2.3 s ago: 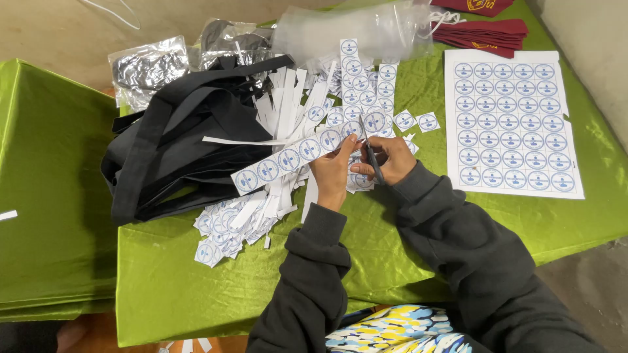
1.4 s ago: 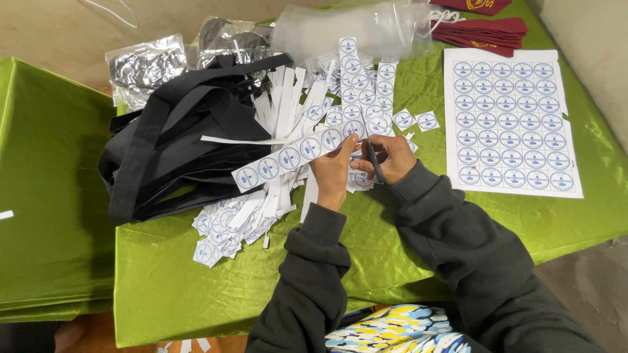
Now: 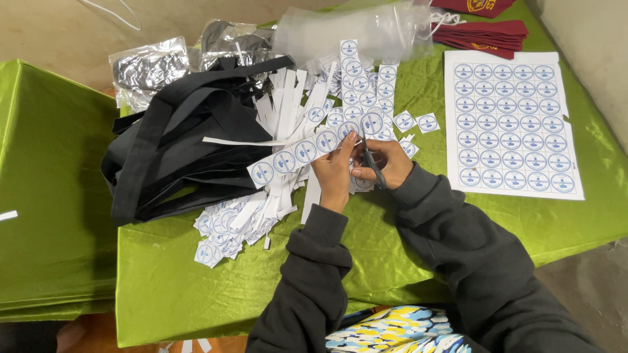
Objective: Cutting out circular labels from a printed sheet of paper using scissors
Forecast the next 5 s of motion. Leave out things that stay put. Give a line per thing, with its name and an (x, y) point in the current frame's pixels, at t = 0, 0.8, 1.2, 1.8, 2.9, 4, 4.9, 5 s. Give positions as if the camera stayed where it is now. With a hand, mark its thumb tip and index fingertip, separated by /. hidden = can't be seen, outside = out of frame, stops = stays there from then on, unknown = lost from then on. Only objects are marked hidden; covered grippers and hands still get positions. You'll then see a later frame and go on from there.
strip of blue circular labels: (316, 146) (318, 147) (316, 146) (316, 146) (316, 146) (317, 139) (329, 139) (329, 140)
left hand: (358, 131)/(350, 128) (361, 133)/(349, 125) (363, 133)/(348, 122) (360, 134)/(343, 123) (360, 134)/(345, 122) (345, 131)/(349, 135) (359, 133)/(356, 133) (359, 134)/(356, 133)

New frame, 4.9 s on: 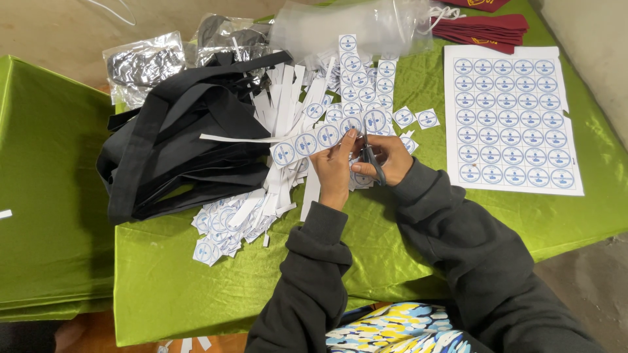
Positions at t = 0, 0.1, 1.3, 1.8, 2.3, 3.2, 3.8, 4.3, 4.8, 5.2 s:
black-handled scissors: (369, 153) (369, 153) (367, 150) (367, 150) (386, 133) (366, 154) stops
right hand: (348, 166)/(353, 151) (349, 166)/(354, 151) (350, 169)/(358, 158) (349, 169)/(358, 158) (360, 145)/(369, 140) (348, 169)/(353, 154) (347, 167)/(353, 152) (349, 167)/(356, 156) stops

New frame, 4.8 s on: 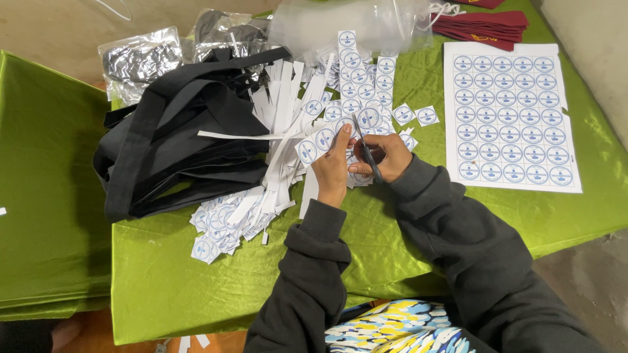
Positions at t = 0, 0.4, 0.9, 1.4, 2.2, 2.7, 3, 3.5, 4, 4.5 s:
black-handled scissors: (365, 150) (365, 150) (365, 151) (365, 151) (365, 150) (366, 151) (385, 131) (374, 143) (365, 152) (365, 151)
left hand: (349, 125)/(351, 131) (351, 125)/(353, 131) (351, 126)/(353, 133) (351, 127)/(352, 133) (349, 127)/(351, 134) (350, 125)/(353, 133) (361, 123)/(352, 122) (335, 121)/(339, 129) (349, 125)/(347, 131) (347, 127)/(345, 134)
right hand: (348, 168)/(356, 155) (348, 166)/(356, 156) (348, 166)/(356, 156) (348, 168)/(356, 157) (348, 169)/(357, 158) (349, 169)/(358, 158) (361, 140)/(369, 134) (352, 154)/(358, 146) (347, 165)/(350, 152) (348, 166)/(351, 153)

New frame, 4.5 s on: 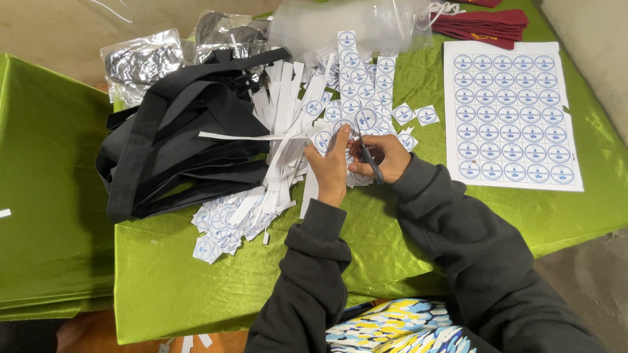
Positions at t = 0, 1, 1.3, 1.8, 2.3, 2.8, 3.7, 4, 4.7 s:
black-handled scissors: (365, 151) (366, 152) (365, 151) (364, 151) (365, 151) (365, 150) (366, 151) (366, 151) (409, 115)
strip of blue circular labels: (343, 130) (344, 131) (344, 131) (345, 131) (345, 131) (345, 131) (346, 131) (346, 131) (363, 127)
left hand: (347, 127)/(344, 134) (349, 125)/(347, 131) (350, 126)/(349, 130) (350, 127)/(348, 133) (352, 126)/(350, 133) (351, 127)/(348, 133) (353, 126)/(350, 133) (352, 127)/(350, 135) (364, 130)/(364, 138)
right hand: (348, 166)/(351, 153) (348, 165)/(351, 152) (349, 167)/(355, 157) (347, 173)/(355, 160) (349, 170)/(356, 159) (347, 170)/(355, 157) (348, 169)/(356, 156) (348, 169)/(356, 156) (384, 122)/(392, 117)

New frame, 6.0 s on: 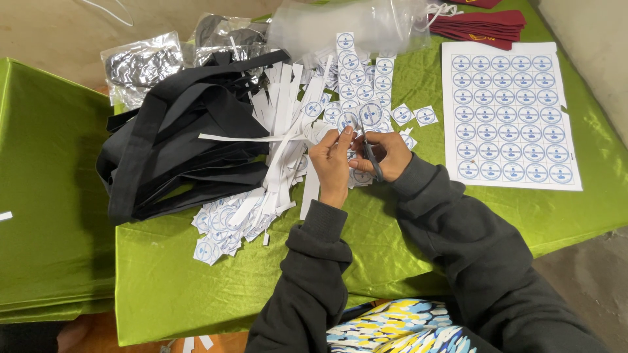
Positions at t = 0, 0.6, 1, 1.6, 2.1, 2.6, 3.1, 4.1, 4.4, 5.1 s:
black-handled scissors: (367, 147) (367, 146) (367, 147) (367, 146) (368, 146) (368, 145) (373, 141) (403, 98) (378, 90) (372, 84)
left hand: (348, 132)/(352, 139) (349, 133)/(352, 140) (349, 133)/(353, 140) (350, 133)/(354, 140) (351, 133)/(354, 140) (350, 132)/(354, 141) (348, 131)/(352, 141) (338, 128)/(332, 152) (343, 128)/(334, 151) (355, 145)/(348, 149)
right hand: (349, 161)/(354, 149) (349, 161)/(354, 149) (350, 161)/(355, 150) (349, 162)/(355, 149) (349, 162)/(356, 150) (350, 164)/(355, 150) (353, 153)/(361, 143) (384, 106)/(394, 103) (361, 106)/(382, 94) (364, 100)/(373, 82)

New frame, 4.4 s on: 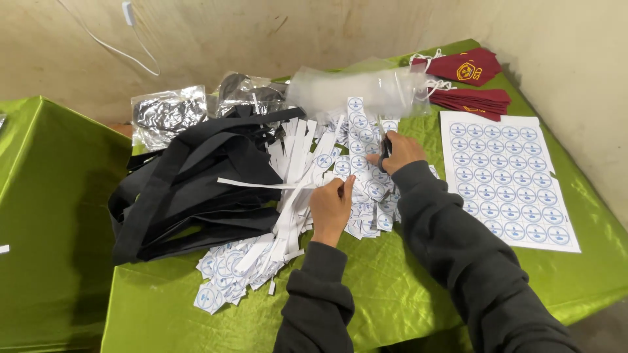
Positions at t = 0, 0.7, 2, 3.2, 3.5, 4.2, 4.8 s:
black-handled scissors: (385, 146) (379, 140) (397, 166) (438, 155) (450, 152) (407, 171) (415, 168)
strip of blue circular labels: (358, 147) (358, 147) (377, 158) (406, 167) (397, 165) (363, 220) (331, 198)
left hand: (355, 179)/(345, 199) (363, 194)/(357, 198) (369, 177)/(369, 178) (377, 202)/(380, 186) (339, 181)/(348, 160) (392, 192)/(371, 160) (370, 186)/(360, 177)
right hand: (369, 159)/(388, 150) (371, 153)/(380, 138) (385, 178)/(394, 171) (411, 155)/(424, 148) (422, 151)/(434, 148) (380, 184)/(396, 176) (390, 175)/(398, 171)

